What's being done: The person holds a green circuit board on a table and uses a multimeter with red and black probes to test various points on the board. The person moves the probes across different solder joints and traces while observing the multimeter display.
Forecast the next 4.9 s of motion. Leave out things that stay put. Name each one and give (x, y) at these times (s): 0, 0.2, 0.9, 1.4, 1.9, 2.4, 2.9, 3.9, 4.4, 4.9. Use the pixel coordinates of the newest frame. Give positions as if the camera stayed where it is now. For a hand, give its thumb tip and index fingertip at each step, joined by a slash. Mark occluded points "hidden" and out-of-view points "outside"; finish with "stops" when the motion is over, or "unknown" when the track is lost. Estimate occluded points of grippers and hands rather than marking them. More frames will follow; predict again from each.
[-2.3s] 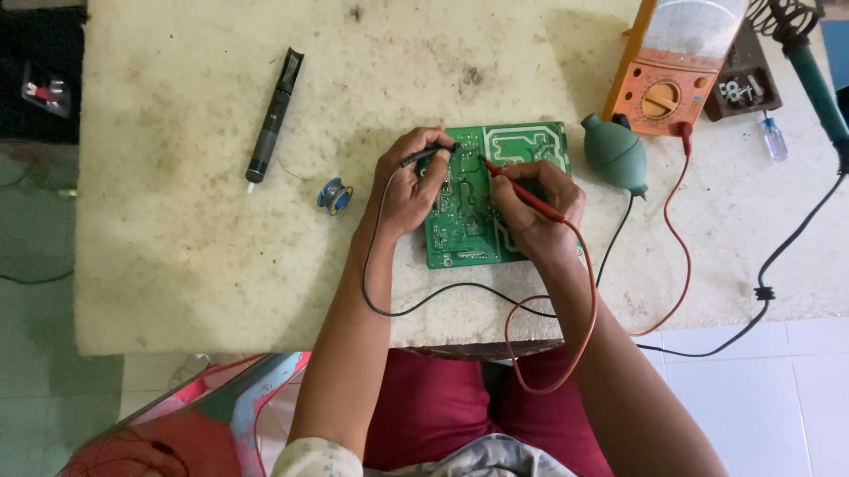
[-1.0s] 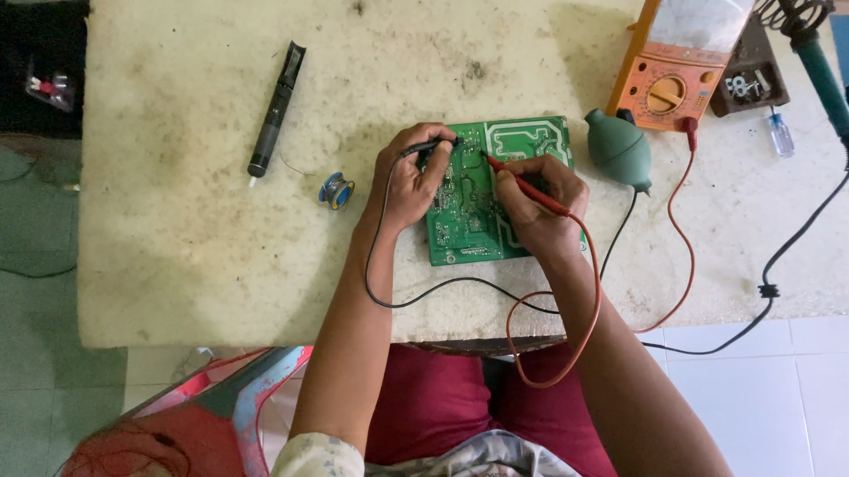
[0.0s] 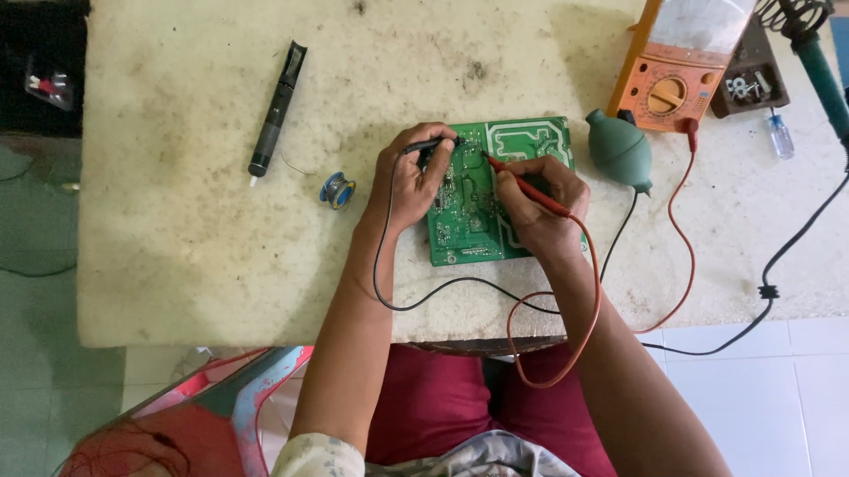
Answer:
left hand: (447, 136)/(455, 128) (447, 137)/(453, 128) (448, 137)/(454, 129) (452, 139)/(454, 134) (449, 138)/(455, 134) (446, 141)/(452, 135) (439, 139)/(440, 136) (441, 139)/(444, 139) stops

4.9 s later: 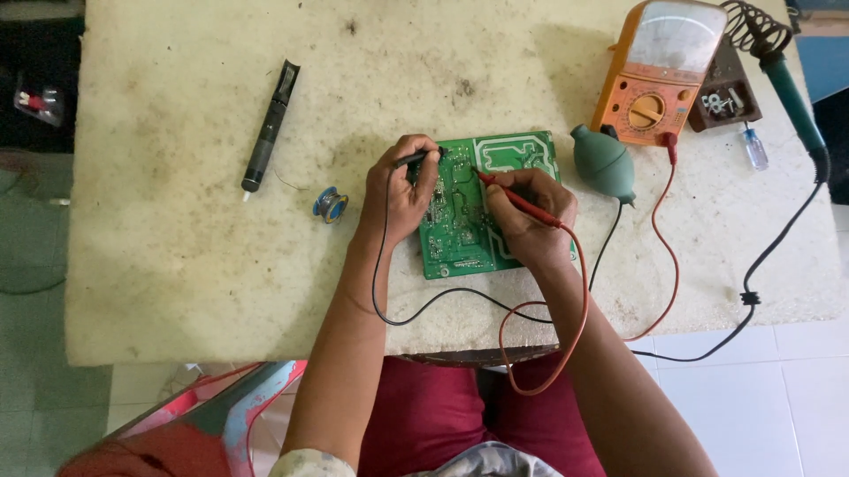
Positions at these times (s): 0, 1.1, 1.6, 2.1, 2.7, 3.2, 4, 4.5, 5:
left hand: (434, 152)/(437, 152) (435, 151)/(438, 149) (424, 153)/(423, 147) (426, 153)/(427, 148) (428, 152)/(429, 148) (429, 152)/(428, 147) (429, 152)/(429, 149) (418, 153)/(412, 148) (418, 152)/(412, 150)

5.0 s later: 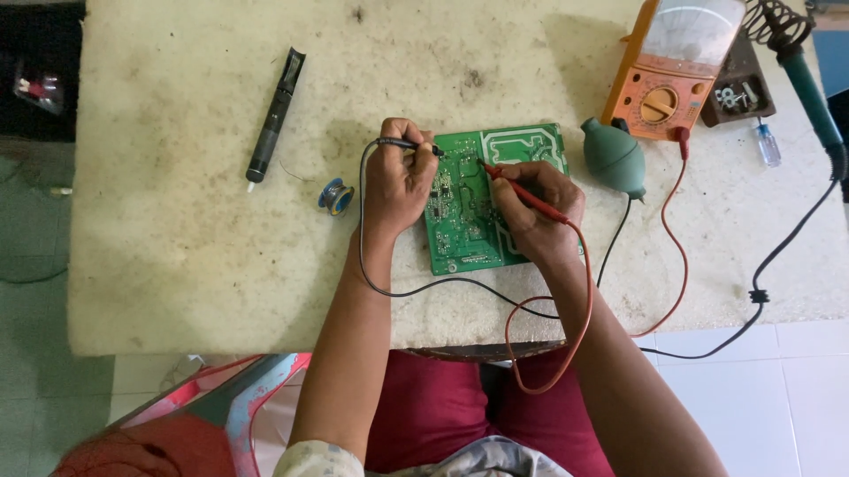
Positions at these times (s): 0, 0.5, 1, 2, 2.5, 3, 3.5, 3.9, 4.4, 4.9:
black multimeter probe: (410, 144) (407, 143) (408, 143) (403, 142) (398, 143) stops

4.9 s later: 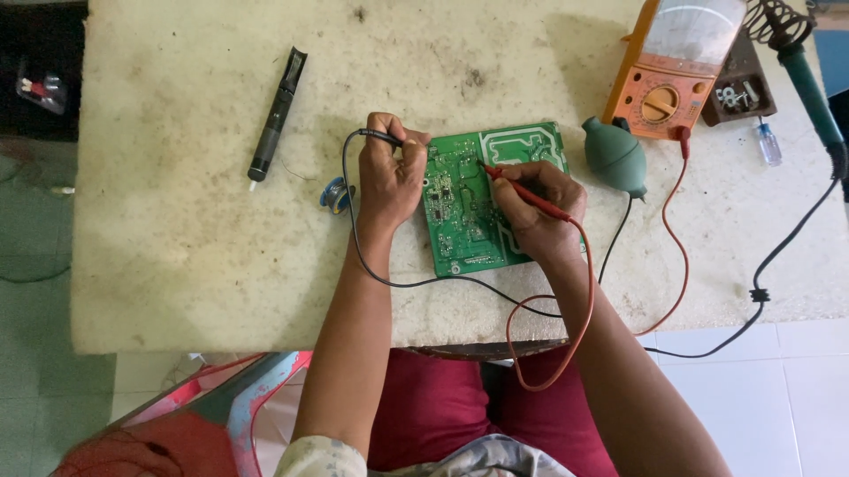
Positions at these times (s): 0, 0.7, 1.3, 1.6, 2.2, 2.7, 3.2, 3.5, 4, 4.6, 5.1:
blue spool of solder wire: (336, 195) (336, 195) (325, 231) (326, 227) (327, 218) stops
left hand: (411, 144)/(404, 138) (412, 143)/(405, 138) (400, 146)/(391, 141) (399, 146)/(392, 140) (402, 145)/(393, 140) (393, 144)/(386, 141) (398, 146)/(390, 143) stops

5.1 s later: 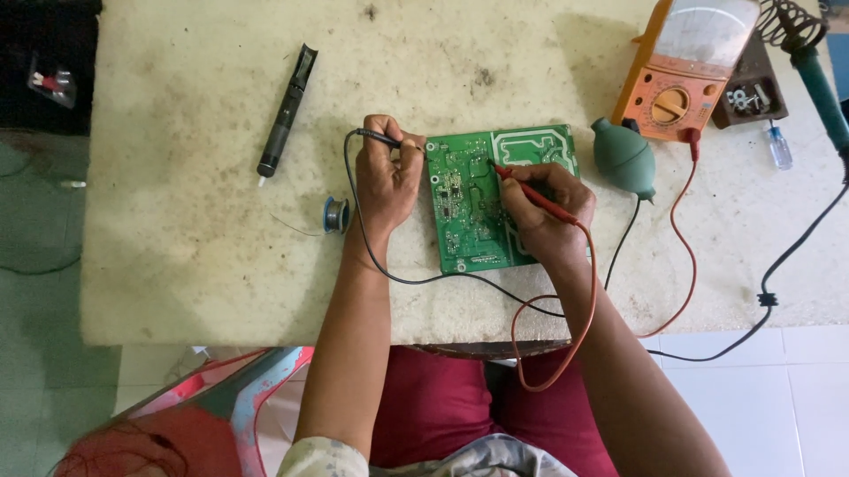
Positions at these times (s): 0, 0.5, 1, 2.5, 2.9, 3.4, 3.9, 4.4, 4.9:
black multimeter probe: (391, 142) (391, 142) (392, 142) (396, 147) (397, 147) (397, 147) (412, 149) stops
left hand: (410, 145)/(401, 140) (411, 144)/(402, 140) (411, 144)/(401, 140) (416, 152)/(407, 149) (418, 153)/(407, 149) (418, 150)/(409, 146) (430, 150)/(422, 148) stops

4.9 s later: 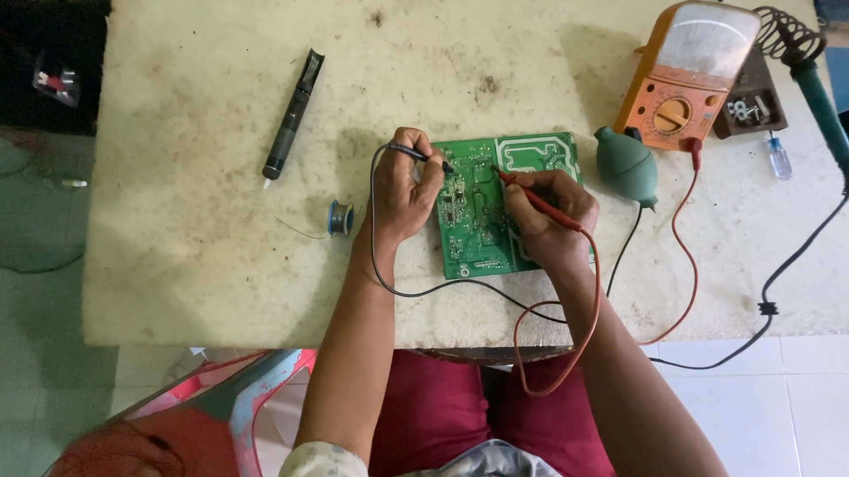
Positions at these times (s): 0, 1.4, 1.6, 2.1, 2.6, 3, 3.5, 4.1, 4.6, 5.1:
red multimeter probe: (540, 203) (541, 212) (540, 212) (538, 214) (538, 213) (538, 212) (538, 213) (536, 219) (606, 177) (614, 187)
black multimeter probe: (421, 156) (422, 156) (420, 154) (421, 154) (421, 153) (422, 155) (426, 157) (425, 153) (585, 121) (632, 149)
left hand: (437, 159)/(430, 159) (441, 158)/(433, 156) (441, 161)/(432, 155) (439, 157)/(431, 155) (437, 157)/(430, 154) (438, 157)/(433, 157) (441, 160)/(434, 158) (445, 153)/(436, 151) (552, 161)/(562, 128) (566, 198)/(581, 168)
right hand: (510, 192)/(517, 184) (505, 194)/(510, 180) (504, 196)/(506, 181) (500, 201)/(502, 193) (500, 201)/(502, 193) (502, 200)/(502, 192) (500, 201)/(504, 190) (499, 205)/(502, 194) (560, 139)/(537, 94) (549, 183)/(601, 151)

